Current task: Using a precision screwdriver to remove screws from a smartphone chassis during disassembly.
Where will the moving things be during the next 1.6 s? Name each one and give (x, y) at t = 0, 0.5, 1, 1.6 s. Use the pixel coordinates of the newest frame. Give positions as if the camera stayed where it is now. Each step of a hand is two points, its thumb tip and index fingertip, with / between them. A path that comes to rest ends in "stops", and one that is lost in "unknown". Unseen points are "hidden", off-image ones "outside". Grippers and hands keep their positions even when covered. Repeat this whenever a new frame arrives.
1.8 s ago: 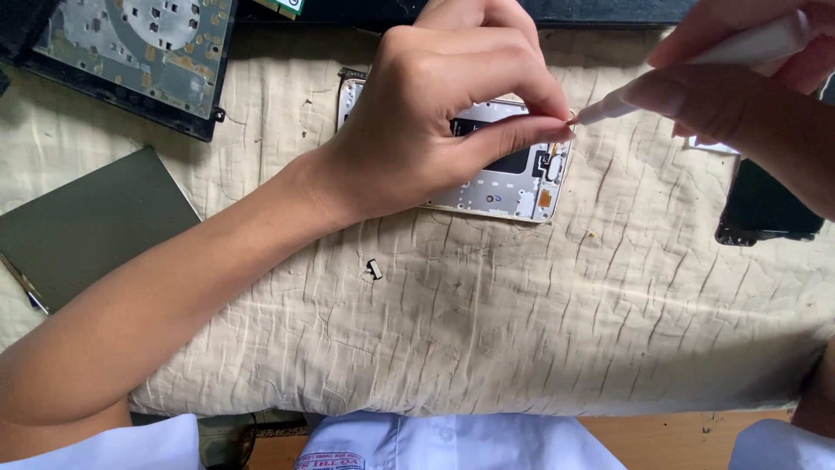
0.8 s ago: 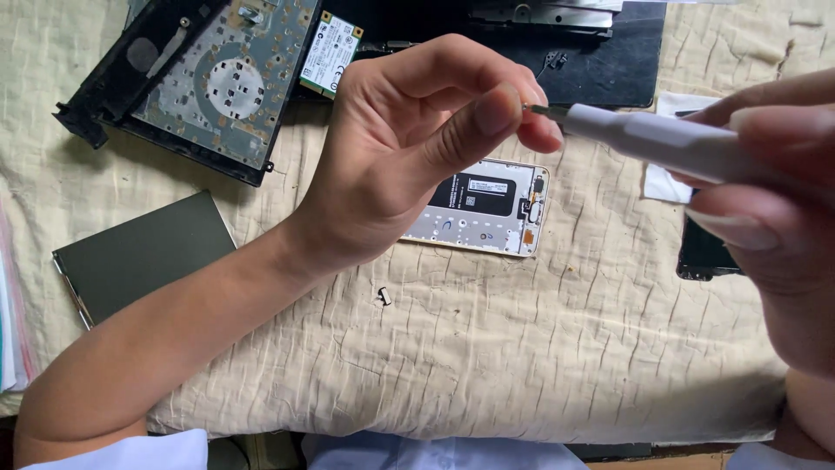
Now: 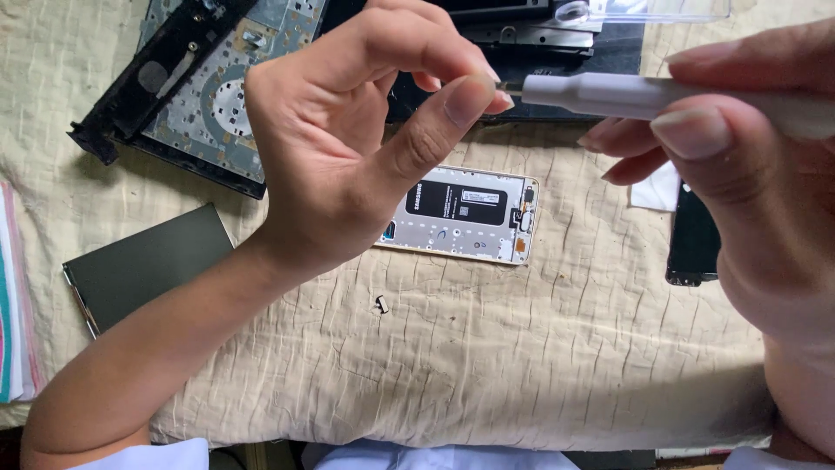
white precision screwdriver: (672, 99) (621, 84) (636, 85) (634, 102)
left hand: (483, 95)/(480, 90) (471, 85)/(462, 81) (456, 72)/(469, 87) (465, 69)/(472, 67)
right hand: (680, 113)/(681, 63) (669, 72)/(657, 59) (684, 82)/(676, 48) (660, 122)/(676, 74)

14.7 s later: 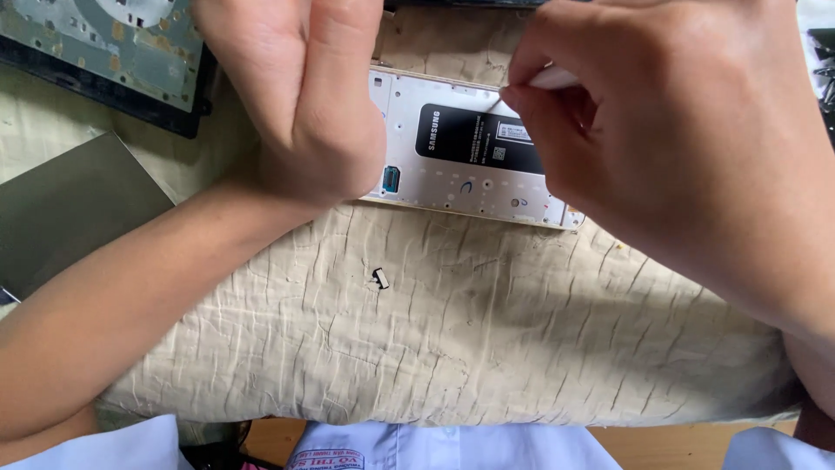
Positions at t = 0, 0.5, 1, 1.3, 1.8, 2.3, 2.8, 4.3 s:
white precision screwdriver: hidden (534, 22) (585, 42) (713, 189) (638, 224) (631, 231) (631, 259) (616, 293)
tiny silver screw: hidden hidden (442, 25) (478, 119) (520, 228) (511, 241) (504, 254) hidden

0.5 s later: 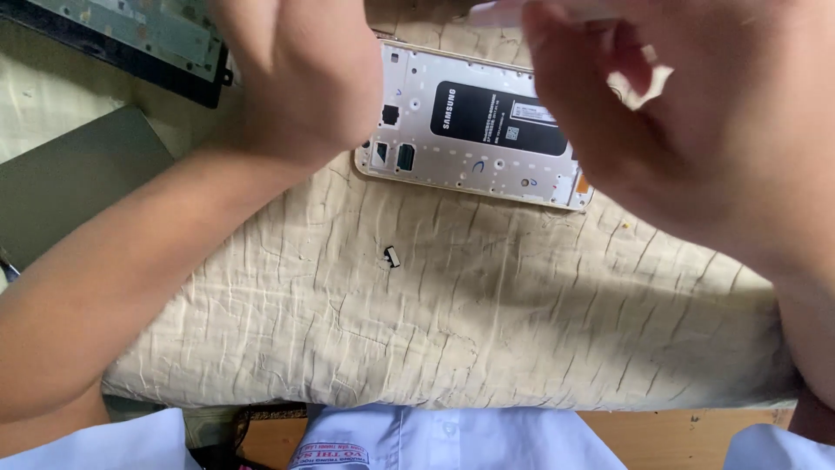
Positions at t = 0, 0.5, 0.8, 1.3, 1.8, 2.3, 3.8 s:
white precision screwdriver: (528, 10) (577, 31) (698, 172) (629, 208) (622, 214) (622, 238) (609, 272)
tiny silver screw: hidden (442, 16) (476, 107) (516, 216) (508, 222) (502, 233) hidden
right hand: (548, 33)/(540, 25) (563, 33)/(557, 21) (693, 172)/(653, 163) (649, 211)/(632, 190) (643, 214)/(627, 192) (645, 243)/(622, 214) (630, 281)/(582, 258)

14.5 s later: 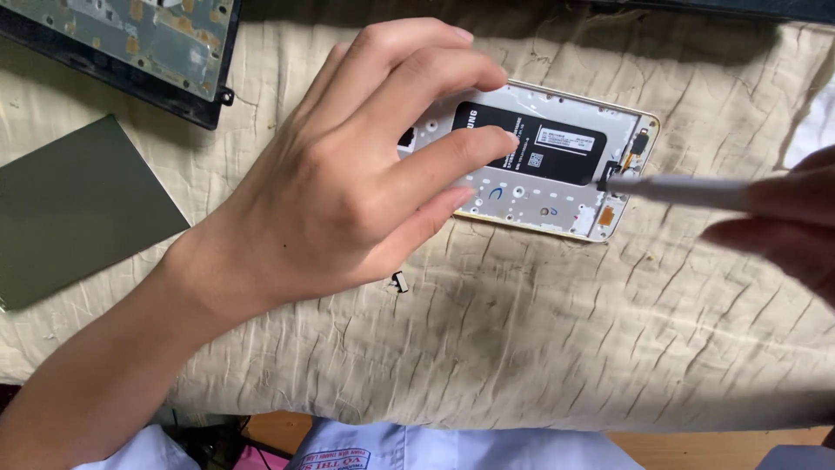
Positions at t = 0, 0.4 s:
white precision screwdriver: (718, 193) (717, 107)
left hand: (473, 175)/(489, 137) (479, 166)/(498, 102)
right hand: (752, 225)/(783, 160) (712, 117)/(754, 115)

